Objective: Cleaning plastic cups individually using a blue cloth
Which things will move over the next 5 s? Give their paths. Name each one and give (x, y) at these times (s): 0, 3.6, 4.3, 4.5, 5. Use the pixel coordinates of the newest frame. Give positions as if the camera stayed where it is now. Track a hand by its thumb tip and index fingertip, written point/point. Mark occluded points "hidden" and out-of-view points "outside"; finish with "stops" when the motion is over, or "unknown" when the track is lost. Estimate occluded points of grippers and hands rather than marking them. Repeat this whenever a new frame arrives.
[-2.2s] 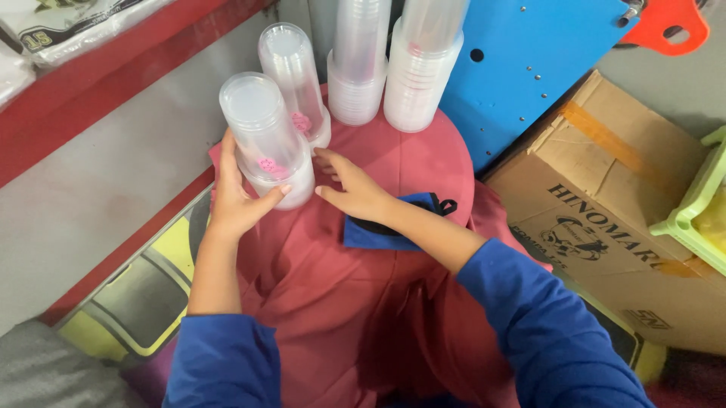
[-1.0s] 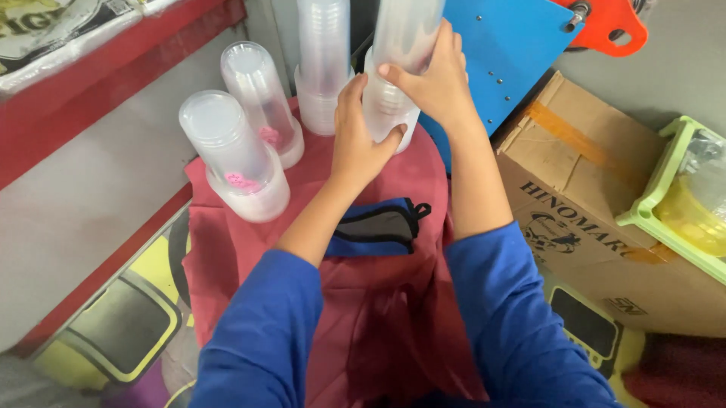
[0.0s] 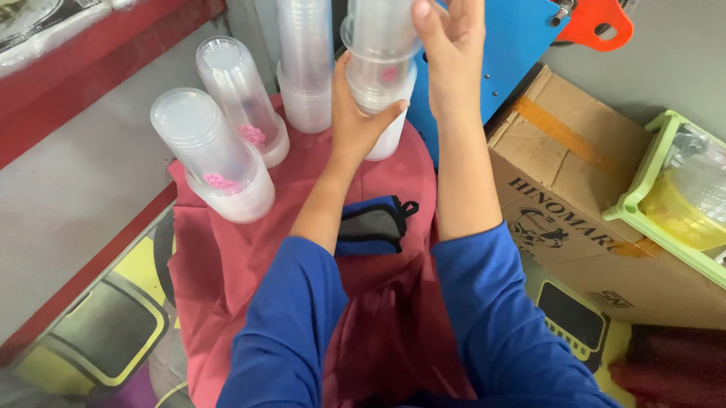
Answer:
clear plastic cup with pink sticker: (383, 20) (419, 14) (302, 144) (306, 161) (309, 166)
blue cloth with black trim: (371, 226) (371, 226) (371, 226) (355, 243) (363, 217)
left hand: (407, 101)/(350, 52) (348, 137)/(353, 142) (316, 193)/(275, 142) (313, 204)/(285, 155) (317, 208)/(291, 162)
right hand: (422, 12)/outside (438, 14)/outside (337, 187)/(330, 177) (320, 244)/(311, 204) (347, 208)/(346, 184)

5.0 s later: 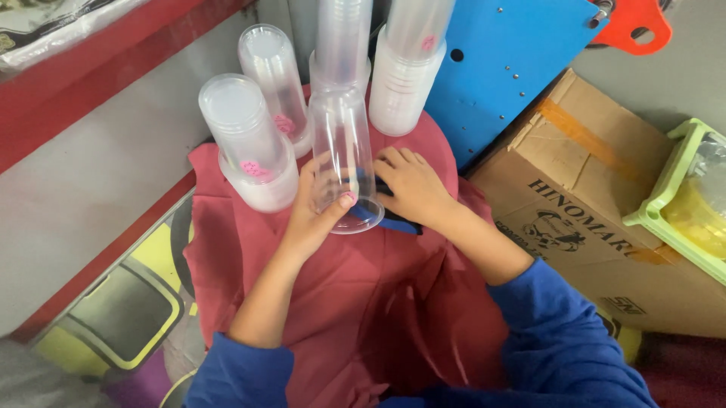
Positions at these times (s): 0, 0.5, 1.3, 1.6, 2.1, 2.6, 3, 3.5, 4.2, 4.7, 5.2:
clear plastic cup with pink sticker: (344, 159) (343, 163) (349, 166) (347, 165) (349, 167) (364, 175) (373, 182) (360, 177) (359, 173) (354, 167) (360, 184)
blue cloth with black trim: (383, 213) (375, 196) (374, 194) (381, 181) (386, 159) (399, 157) (401, 159) (396, 159) (395, 159) (389, 159) (389, 163)
left hand: (350, 200)/(325, 154) (349, 206)/(329, 154) (350, 203)/(333, 158) (352, 202)/(330, 158) (365, 200)/(327, 146) (371, 211)/(349, 152) (375, 216)/(360, 156) (368, 210)/(350, 162) (366, 203)/(345, 154) (351, 188)/(330, 150) (367, 207)/(342, 157)
right hand: (374, 202)/(374, 179) (374, 207)/(373, 199) (368, 188)/(373, 178) (382, 170)/(382, 156) (400, 147)/(396, 124) (417, 155)/(419, 115) (419, 152)/(412, 116) (410, 159)/(415, 121) (413, 158)/(415, 123) (396, 162)/(407, 125) (399, 154)/(394, 126)

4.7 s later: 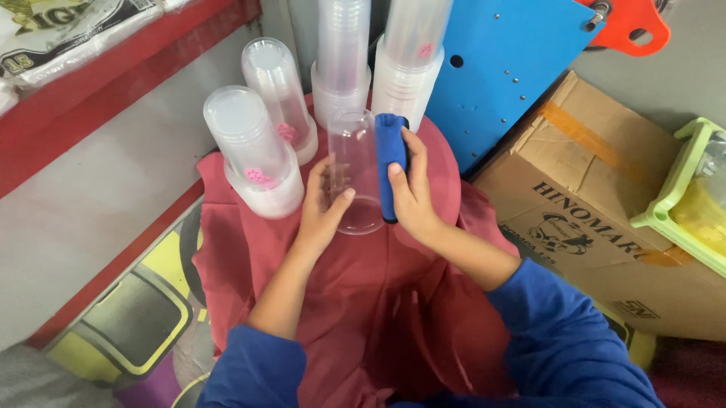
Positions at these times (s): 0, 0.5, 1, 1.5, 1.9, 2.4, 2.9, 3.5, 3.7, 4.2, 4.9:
clear plastic cup with pink sticker: (354, 171) (360, 187) (351, 184) (351, 180) (360, 193) (353, 178) (357, 181) (356, 185) (350, 181) (366, 186) (366, 186)
left hand: (352, 191)/(330, 155) (367, 209)/(342, 161) (361, 208)/(339, 159) (354, 197)/(328, 159) (363, 222)/(347, 164) (343, 192)/(336, 158) (362, 207)/(329, 160) (359, 202)/(337, 158) (350, 194)/(332, 162) (369, 206)/(345, 166) (372, 208)/(347, 165)
right hand: (395, 165)/(404, 129) (397, 157)/(392, 130) (391, 168)/(398, 133) (392, 169)/(399, 133) (397, 159)/(391, 131) (397, 163)/(400, 131) (403, 154)/(398, 129) (396, 155)/(388, 128) (396, 160)/(393, 130) (401, 153)/(395, 129) (404, 157)/(407, 126)

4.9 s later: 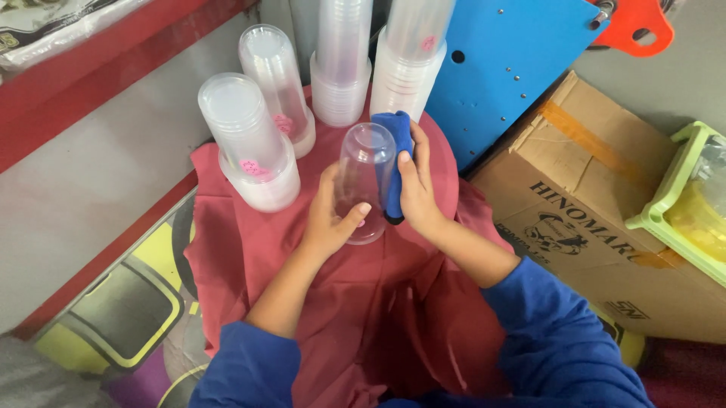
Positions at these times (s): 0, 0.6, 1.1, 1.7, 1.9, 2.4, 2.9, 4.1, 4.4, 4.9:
clear plastic cup with pink sticker: (365, 181) (352, 174) (351, 174) (360, 179) (351, 176) (355, 180) (360, 175) (358, 185) (358, 191) (359, 179)
blue cloth with black trim: (394, 162) (387, 162) (385, 163) (390, 163) (385, 162) (386, 164) (395, 158) (352, 133) (356, 145) (357, 120)
left hand: (371, 204)/(347, 160) (365, 191)/(335, 153) (361, 188)/(333, 154) (370, 196)/(342, 155) (359, 189)/(335, 156) (353, 194)/(340, 158) (376, 201)/(340, 152) (373, 201)/(339, 156) (373, 205)/(340, 154) (371, 199)/(340, 155)
right hand: (405, 153)/(409, 121) (397, 159)/(407, 125) (391, 160)/(404, 126) (397, 154)/(401, 124) (389, 159)/(400, 126) (392, 156)/(395, 124) (405, 154)/(410, 120) (352, 147)/(334, 122) (352, 165)/(326, 144) (355, 131)/(342, 102)

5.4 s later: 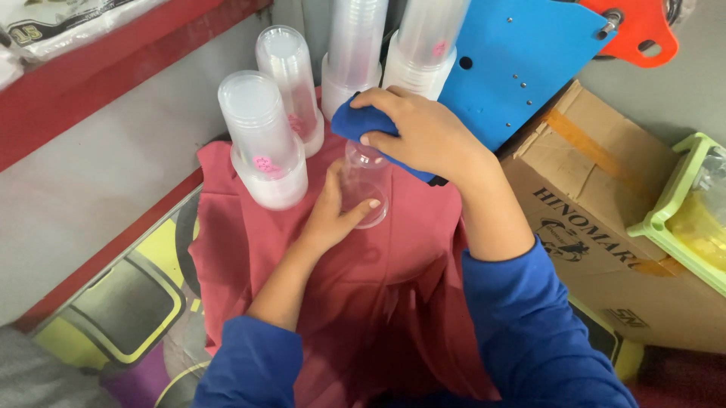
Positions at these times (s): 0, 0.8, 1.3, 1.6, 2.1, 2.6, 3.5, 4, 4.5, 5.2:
blue cloth with black trim: (368, 126) (370, 121) (364, 131) (373, 125) (368, 141) (375, 130) (378, 135) (390, 139) (391, 157) (398, 168)
left hand: (379, 200)/(349, 156) (377, 202)/(347, 158) (380, 202)/(350, 158) (379, 206)/(351, 162) (381, 205)/(350, 158) (383, 207)/(353, 159) (383, 203)/(351, 155) (381, 200)/(345, 151) (372, 194)/(344, 152) (361, 190)/(347, 167)
right hand: (367, 139)/(351, 107) (369, 137)/(355, 105) (363, 148)/(345, 116) (375, 143)/(360, 111) (372, 158)/(351, 133) (383, 147)/(365, 119) (393, 151)/(379, 137) (380, 154)/(367, 115) (393, 156)/(395, 121) (405, 157)/(407, 129)

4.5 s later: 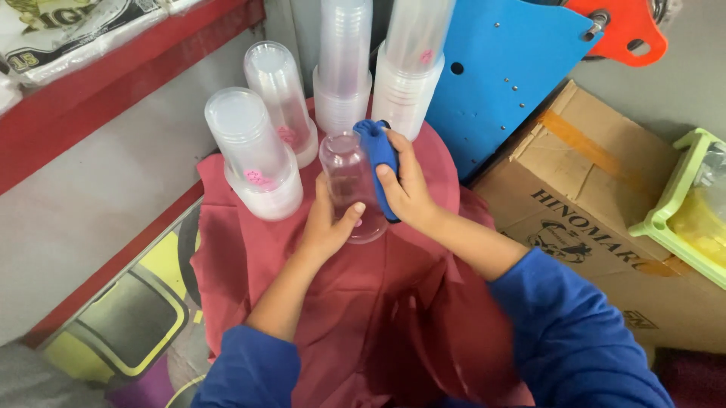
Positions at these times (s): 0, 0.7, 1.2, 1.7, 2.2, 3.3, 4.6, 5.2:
left hand: (363, 201)/(335, 160) (353, 197)/(340, 175) (337, 182)/(338, 163) (355, 207)/(354, 171) (345, 201)/(344, 159) (362, 221)/(351, 164) (353, 203)/(345, 166) (336, 196)/(343, 163)
right hand: (382, 163)/(383, 129) (395, 164)/(397, 136) (399, 163)/(412, 129) (395, 164)/(405, 129) (395, 165)/(409, 131) (391, 166)/(403, 131) (398, 166)/(401, 136) (390, 178)/(401, 145)

